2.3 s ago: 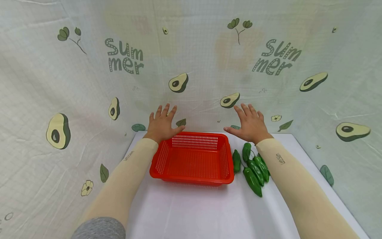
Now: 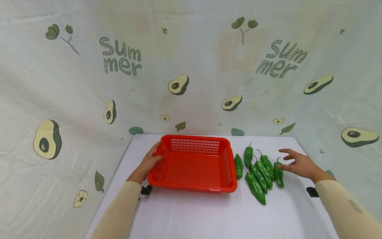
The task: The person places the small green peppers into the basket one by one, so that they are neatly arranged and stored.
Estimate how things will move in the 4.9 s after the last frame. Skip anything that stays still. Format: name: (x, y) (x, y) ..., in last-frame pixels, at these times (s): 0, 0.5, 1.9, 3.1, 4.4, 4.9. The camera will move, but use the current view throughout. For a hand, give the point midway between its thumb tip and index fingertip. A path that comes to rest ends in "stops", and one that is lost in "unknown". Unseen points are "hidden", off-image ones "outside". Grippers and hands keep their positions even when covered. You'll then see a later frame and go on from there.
small green pepper: (279, 175) (279, 175) (277, 174) (280, 172) (271, 162) (266, 154)
right hand: (282, 161) (283, 168) (282, 169) (282, 167) (273, 157) (268, 148)

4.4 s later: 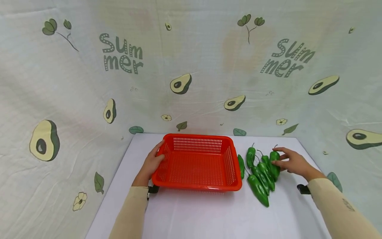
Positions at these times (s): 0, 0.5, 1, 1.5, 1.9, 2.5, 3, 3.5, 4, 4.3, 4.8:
small green pepper: (275, 164) (270, 156) (247, 142) (218, 139) (198, 142) (177, 147) (173, 157) (173, 162) (171, 165) stops
right hand: (277, 158) (271, 150) (249, 136) (220, 132) (199, 136) (178, 141) (173, 151) (173, 157) (174, 160) stops

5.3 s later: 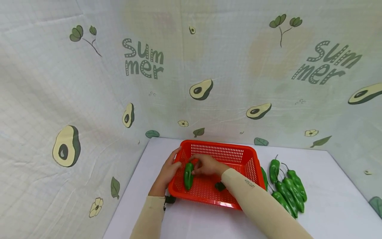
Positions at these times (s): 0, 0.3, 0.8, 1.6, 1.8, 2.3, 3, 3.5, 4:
right hand: (191, 170) (192, 169) (193, 169) (217, 159) (236, 154) (280, 163) (306, 177) (302, 178) (300, 181)

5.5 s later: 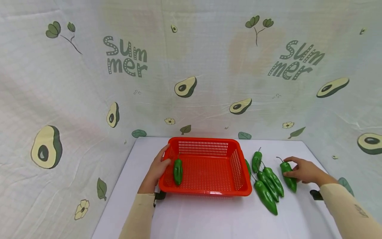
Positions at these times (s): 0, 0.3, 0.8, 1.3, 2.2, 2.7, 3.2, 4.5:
small green pepper: (288, 176) (287, 171) (272, 161) (253, 155) (215, 152) (195, 152) (187, 157) (188, 169)
right hand: (289, 170) (288, 165) (272, 155) (252, 147) (214, 146) (193, 147) (186, 151) (185, 164)

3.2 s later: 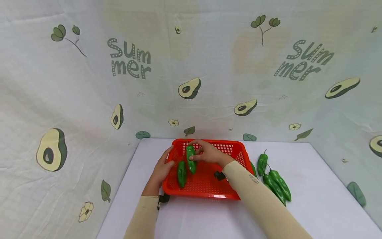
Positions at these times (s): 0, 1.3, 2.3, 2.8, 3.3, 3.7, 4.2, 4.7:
small green pepper: (191, 159) (192, 171) stops
right hand: (190, 153) (189, 166) stops

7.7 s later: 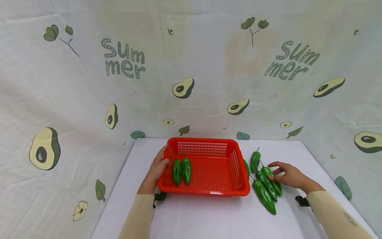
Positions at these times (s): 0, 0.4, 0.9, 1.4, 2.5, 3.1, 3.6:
small green pepper: (273, 181) (273, 181) (274, 182) (275, 182) (279, 183) (275, 171) (259, 156)
right hand: (273, 175) (274, 176) (275, 177) (274, 178) (279, 178) (276, 166) (260, 149)

